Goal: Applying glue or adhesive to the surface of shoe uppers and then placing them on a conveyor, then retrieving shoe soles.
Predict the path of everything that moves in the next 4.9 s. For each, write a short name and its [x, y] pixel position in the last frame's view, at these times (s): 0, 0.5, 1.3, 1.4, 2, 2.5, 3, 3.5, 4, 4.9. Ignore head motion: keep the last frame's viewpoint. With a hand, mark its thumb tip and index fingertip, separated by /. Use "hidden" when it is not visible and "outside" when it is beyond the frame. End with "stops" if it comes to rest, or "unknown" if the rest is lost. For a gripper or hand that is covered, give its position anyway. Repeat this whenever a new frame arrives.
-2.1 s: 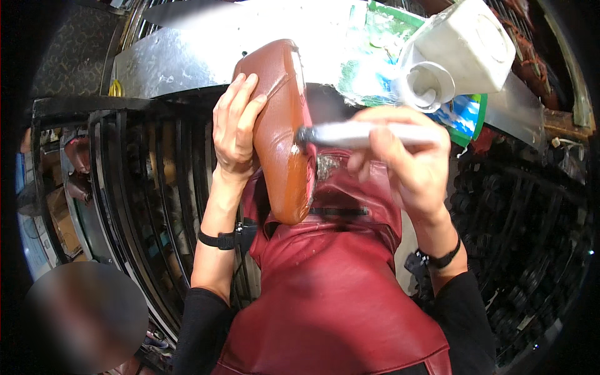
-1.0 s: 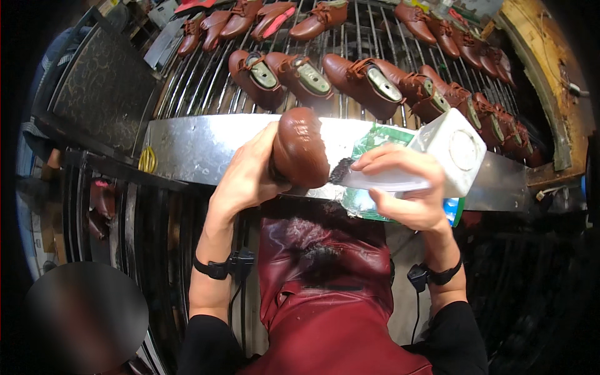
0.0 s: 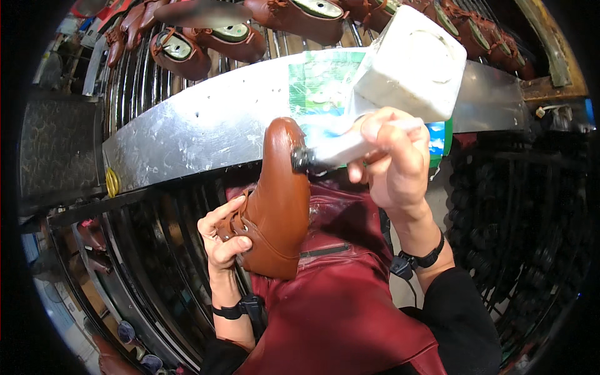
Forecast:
white-handled glue brush: [352, 145] [317, 275] [312, 273] [313, 278] [307, 173] [314, 167] [334, 159] [424, 162] [417, 150] [411, 177]
brown leather shoe upper: [277, 202] [248, 187] [240, 184] [238, 187] [244, 182] [179, 141] [153, 78] [164, 64] stops
left hand: [248, 242]/[241, 196] [214, 204]/[225, 173] [194, 183]/[214, 164] [193, 181]/[213, 164] [208, 211]/[227, 184] [141, 137]/[143, 127] [143, 53]/[124, 57] [272, 18]/[234, 9] [210, 74]/[183, 64] [73, 263]/[51, 207]
right hand: [376, 127]/[366, 136] [310, 280]/[311, 269] [306, 282]/[303, 264] [310, 288]/[302, 270] [311, 182]/[274, 165] [326, 149]/[321, 158] [344, 142]/[343, 157] [438, 163]/[431, 162] [444, 146]/[425, 135] [411, 173]/[410, 165]

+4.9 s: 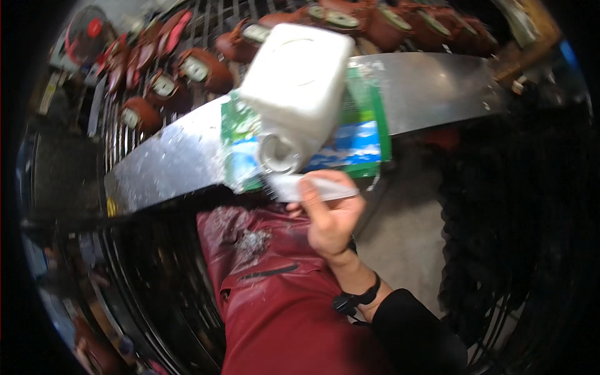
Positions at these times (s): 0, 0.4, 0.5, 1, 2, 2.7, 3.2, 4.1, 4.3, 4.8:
white-handled glue brush: [307, 188] [277, 170] [279, 172] [224, 193] [212, 284] [179, 266] [176, 141] [265, 159] [227, 167] [211, 286]
brown leather shoe upper: hidden [77, 296] [111, 259] [191, 218] [189, 224] [187, 213] [154, 147] [216, 219] [207, 223] [191, 224]
left hand: [65, 248]/[56, 213] [93, 306]/[79, 265] [107, 290]/[94, 254] [190, 224]/[180, 218] [187, 218]/[174, 208] [183, 204]/[155, 179] [165, 186]/[144, 144] [196, 250]/[189, 218] [183, 250]/[186, 217] [164, 227]/[177, 206]
right hand: [302, 184]/[307, 177] [274, 169]/[278, 159] [273, 169]/[275, 158] [227, 183]/[227, 185] [215, 295]/[207, 281] [182, 285]/[177, 262] [181, 154]/[171, 140] [279, 135]/[269, 147] [238, 151]/[235, 159] [206, 291]/[204, 281]

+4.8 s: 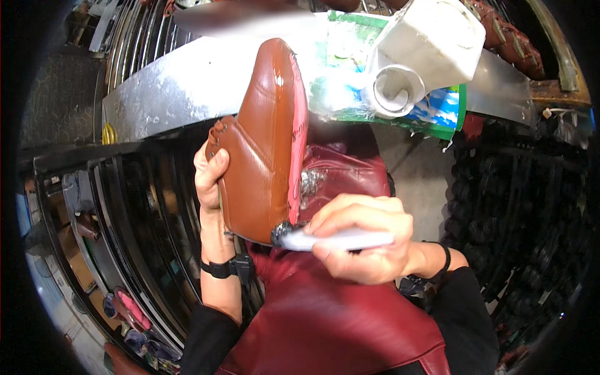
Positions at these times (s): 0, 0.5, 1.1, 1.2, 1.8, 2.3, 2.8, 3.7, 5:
white-handled glue brush: [333, 238] [352, 210] [351, 148] [393, 157] [359, 80] [414, 105] hidden hidden hidden
brown leather shoe upper: [262, 150] [242, 147] [241, 134] [238, 135] [276, 147] [269, 115] [146, 28] hidden [160, 32]
left hand: [223, 150]/[239, 123] [203, 122]/[226, 101] [246, 117]/[238, 85] [257, 130]/[238, 94] [250, 136]/[247, 107] [232, 125]/[223, 92] [142, 21]/[129, 30] [528, 265]/[527, 260] [477, 78]/[463, 57]
right hand: [320, 245]/[322, 232] [347, 232]/[337, 201] [345, 148]/[290, 77] [368, 144]/[312, 76] [393, 56]/[378, 58] [420, 113]/[418, 99] [438, 128]/[452, 118] [481, 292]/[475, 286] [500, 85]/[507, 112]

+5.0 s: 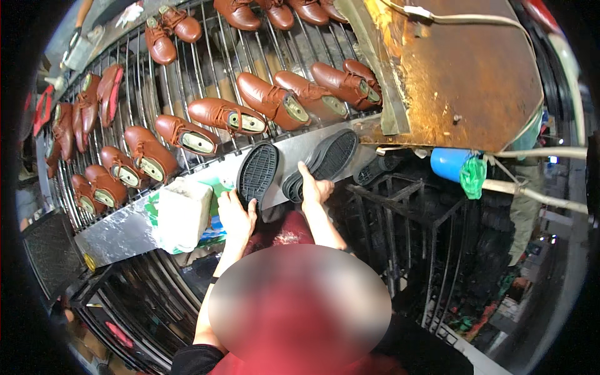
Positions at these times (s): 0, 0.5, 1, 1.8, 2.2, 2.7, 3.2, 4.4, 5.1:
black rubber sole: [326, 161] [341, 64] [356, 62] [349, 57] [349, 57] [349, 57] [349, 57] hidden hidden
black rubber sole: [257, 174] [255, 182] [264, 187] [335, 75] [343, 70] stops
black rubber sole: hidden hidden [254, 162] [250, 183] [261, 130] [276, 90] [278, 83] stops
black rubber sole: hidden [316, 180] [316, 180] [316, 180] [319, 168] [305, 78] [314, 79] stops
black rubber sole: hidden hidden hidden hidden hidden [265, 165] [252, 185] hidden [183, 126]
black rubber sole: hidden hidden hidden hidden hidden [314, 164] [309, 170] hidden [224, 106]
black rubber sole: hidden hidden hidden hidden hidden hidden hidden [400, 295] [385, 289]
black rubber sole: hidden hidden hidden hidden hidden hidden hidden [407, 310] [393, 303]
left hand: [251, 199]/[235, 188] [237, 200]/[229, 198] [242, 200]/[235, 195] [240, 210]/[228, 205] [255, 148]/[246, 160] [274, 90]/[273, 102] [245, 205]/[230, 200] [360, 292]/[358, 286] [390, 299]/[389, 274]
right hand: [305, 170]/[328, 182] [344, 95]/[364, 83] [364, 79]/[364, 85] [347, 88]/[358, 68] [292, 195]/[308, 193] [322, 107]/[329, 77] [286, 193]/[307, 189] [356, 325]/[353, 324] [394, 310]/[390, 309]

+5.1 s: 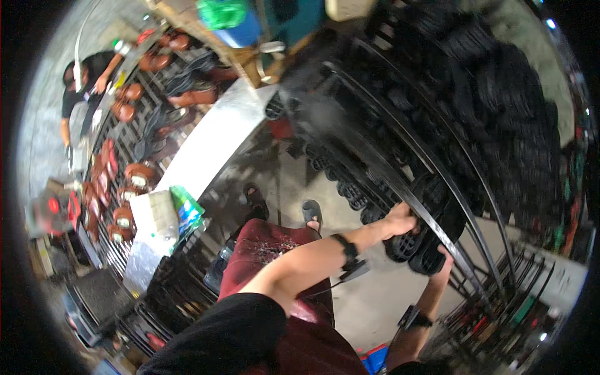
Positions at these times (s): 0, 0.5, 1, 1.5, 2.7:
black rubber sole: [414, 220] [218, 176] [195, 146] [121, 190] [119, 186]
black rubber sole: [439, 239] [254, 166] [219, 122] [136, 165] [131, 173]
black rubber sole: hidden [205, 172] [179, 148] [147, 149] [176, 153]
black rubber sole: hidden [240, 164] [221, 121] [149, 140] [212, 129]
left hand: [416, 229]/[408, 198] [207, 196]/[200, 167] [191, 178]/[181, 170] [119, 194]/[122, 197] [183, 177]/[178, 182]
right hand: [444, 248]/[439, 248] [258, 181]/[261, 172] [208, 138]/[226, 129] [147, 188]/[149, 151] [209, 146]/[220, 143]

